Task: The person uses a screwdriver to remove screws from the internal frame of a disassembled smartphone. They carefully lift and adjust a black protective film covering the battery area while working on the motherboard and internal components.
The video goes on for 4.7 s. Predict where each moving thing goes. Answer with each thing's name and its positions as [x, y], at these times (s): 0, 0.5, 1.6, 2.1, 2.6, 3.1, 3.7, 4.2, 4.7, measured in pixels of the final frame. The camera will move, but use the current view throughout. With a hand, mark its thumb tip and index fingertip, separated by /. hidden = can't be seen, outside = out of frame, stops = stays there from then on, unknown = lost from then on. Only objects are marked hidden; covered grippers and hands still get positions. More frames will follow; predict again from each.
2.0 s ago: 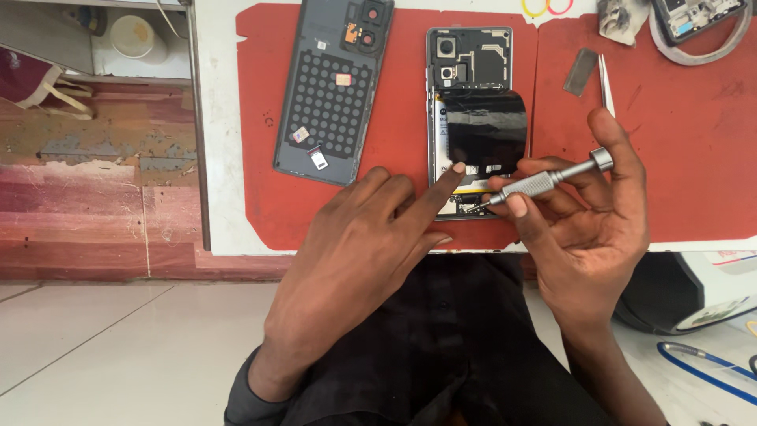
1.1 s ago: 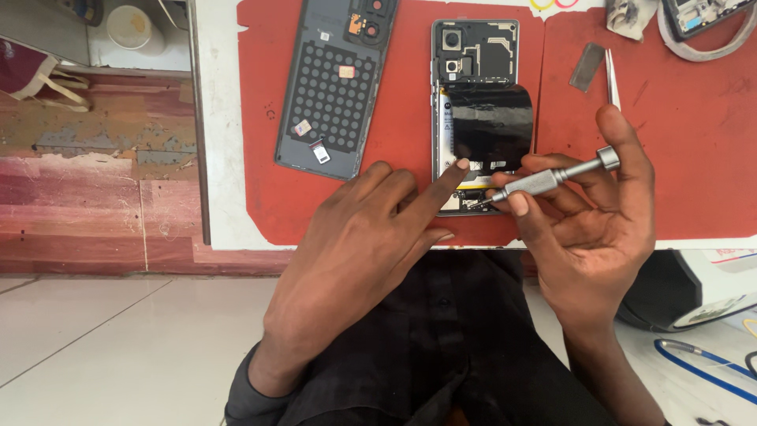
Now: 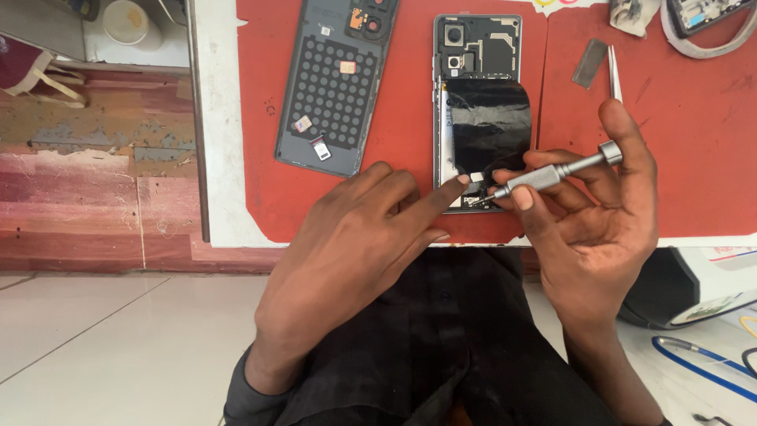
silver precision screwdriver: [552, 175] [553, 175] [499, 221] [554, 130] [372, 83] [378, 75] [586, 114] [578, 174] [573, 177]
black protective film: [490, 124] [488, 126] [502, 130] [491, 126] [491, 126] [491, 126] [491, 126] [471, 128] [468, 129]
left hand: [438, 239]/[453, 181] [440, 238]/[452, 183] [441, 246]/[462, 183] [443, 263]/[457, 213] [445, 279]/[442, 238] [443, 283]/[448, 231] [457, 261]/[472, 214] [463, 232]/[480, 192] [464, 233]/[476, 187]
right hand: [524, 187]/[613, 109] [523, 187]/[613, 108] [531, 215]/[519, 209] [518, 148]/[619, 73] [365, 103]/outside [376, 93]/outside [588, 124]/[640, 42] [562, 183]/[636, 107] [558, 186]/[629, 112]

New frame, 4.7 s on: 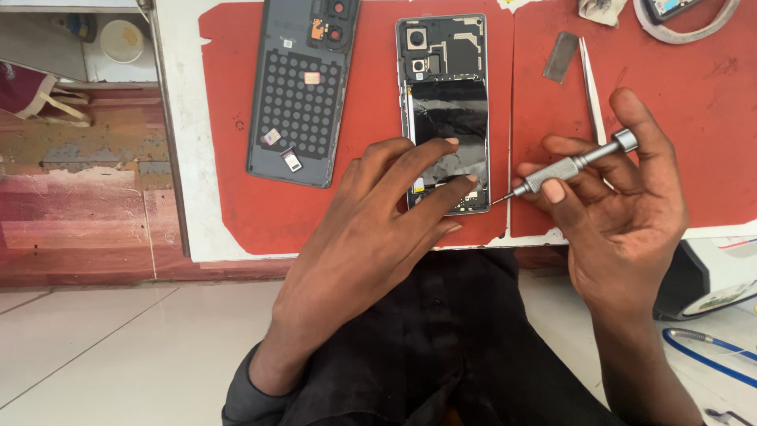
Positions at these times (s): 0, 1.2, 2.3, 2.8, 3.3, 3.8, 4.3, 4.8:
left hand: [457, 232]/[467, 185] [452, 227]/[466, 198] [443, 235]/[475, 212] [451, 237]/[467, 218] [451, 237]/[468, 215] [448, 229]/[461, 210] stops
right hand: [552, 178]/[622, 98] [547, 177]/[630, 101] [557, 174]/[635, 102] [557, 172]/[637, 103] [554, 173]/[632, 103] [550, 184]/[624, 109] [546, 180]/[631, 98] [543, 182]/[631, 100]

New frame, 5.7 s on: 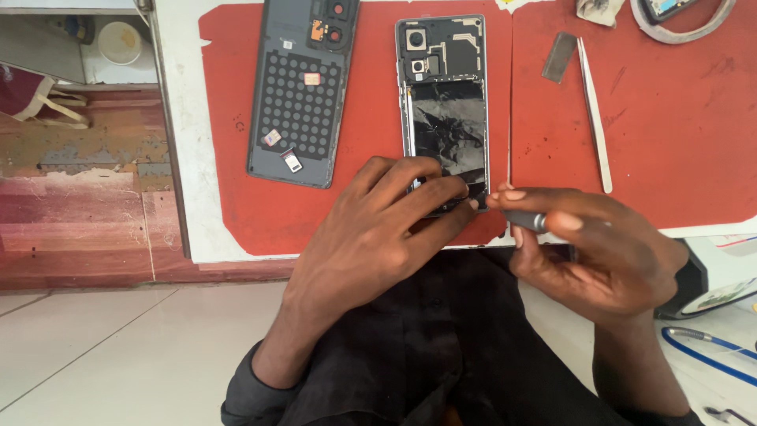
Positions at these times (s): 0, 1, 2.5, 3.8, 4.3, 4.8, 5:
silver precision screwdriver: [532, 220] [534, 217] [585, 217] [350, 105] [338, 104] [601, 96] [588, 132]
black protective film: [450, 130] [450, 130] [450, 130] [450, 130] [450, 130] [480, 118] [461, 116]
left hand: [448, 229]/[464, 209] [449, 229]/[467, 209] [506, 305]/[497, 279] [487, 367]/[424, 318] [496, 356]/[428, 321] [459, 213]/[462, 171] [447, 192]/[456, 134]
right hand: [517, 229]/[553, 197] [507, 235]/[558, 196] [574, 222]/[601, 187] [343, 129]/[365, 23] [328, 130]/[345, 16] [581, 107]/[666, 10] [572, 146]/[644, 67]

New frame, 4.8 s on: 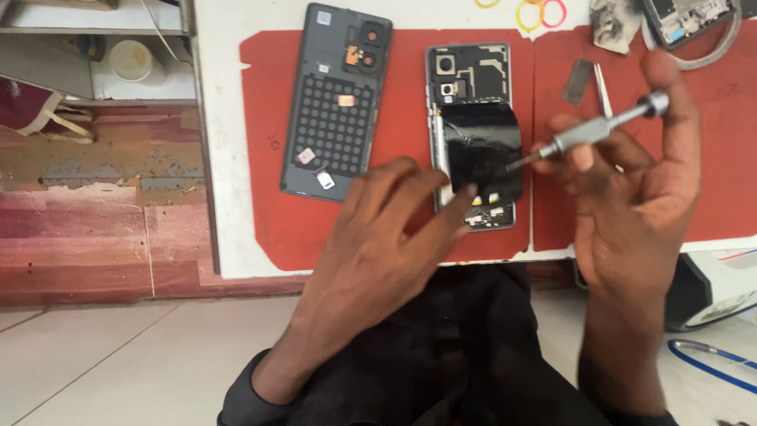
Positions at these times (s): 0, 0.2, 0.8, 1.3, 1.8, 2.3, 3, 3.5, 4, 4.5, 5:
silver precision screwdriver: [594, 130] [581, 162] [559, 174] [454, 132] [477, 147] [553, 155] [544, 201] [534, 229] [548, 228] [544, 228] [556, 228]
black protective film: [484, 150] [467, 147] [461, 130] [467, 142] [473, 155] stops
left hand: [460, 237]/[464, 197] [448, 216]/[458, 162] [446, 200]/[455, 146] [328, 193]/[334, 168] [310, 181]/[306, 176] [392, 185]/[385, 179] [398, 204]/[412, 198] [402, 208]/[421, 200] [388, 209]/[414, 208] [385, 207]/[411, 207] [412, 212]/[413, 188]
right hand: [576, 140]/[650, 54] [566, 175]/[631, 103] [545, 181]/[617, 111] [441, 153]/[524, 53] [462, 168]/[541, 76] [543, 167]/[649, 86] [523, 219]/[659, 145] [513, 239]/[655, 196] [515, 244]/[659, 205] [511, 240]/[658, 201] [525, 240]/[689, 221]

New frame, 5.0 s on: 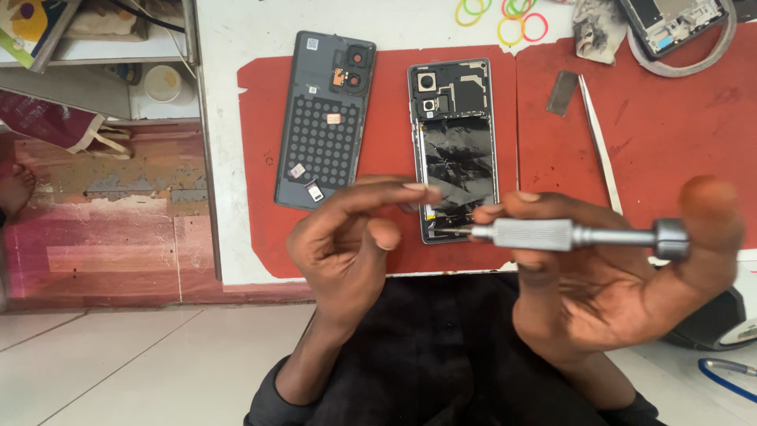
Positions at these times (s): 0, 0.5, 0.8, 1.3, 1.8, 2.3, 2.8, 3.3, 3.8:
silver precision screwdriver: [556, 234] [586, 209] [572, 215] [550, 221] [542, 217] [547, 218] [585, 210] [646, 154] [660, 121]
black protective film: [459, 163] [457, 150] [459, 150] [460, 151] [452, 159] [460, 158] [482, 145] [522, 92] [521, 96]
left hand: [405, 220]/[406, 196] [463, 255]/[471, 221] [464, 254]/[467, 216] [466, 259]/[469, 214] [460, 257]/[463, 213] [470, 252]/[473, 205] [491, 248]/[492, 203] [482, 161]/[518, 134] [552, 222]/[573, 197]
right hand: [525, 246]/[696, 226] [574, 218]/[667, 179] [558, 222]/[644, 176] [550, 220]/[573, 196] [552, 214]/[556, 201] [564, 208]/[565, 199] [593, 196]/[610, 183] [627, 146]/[690, 127] [617, 148]/[743, 84]

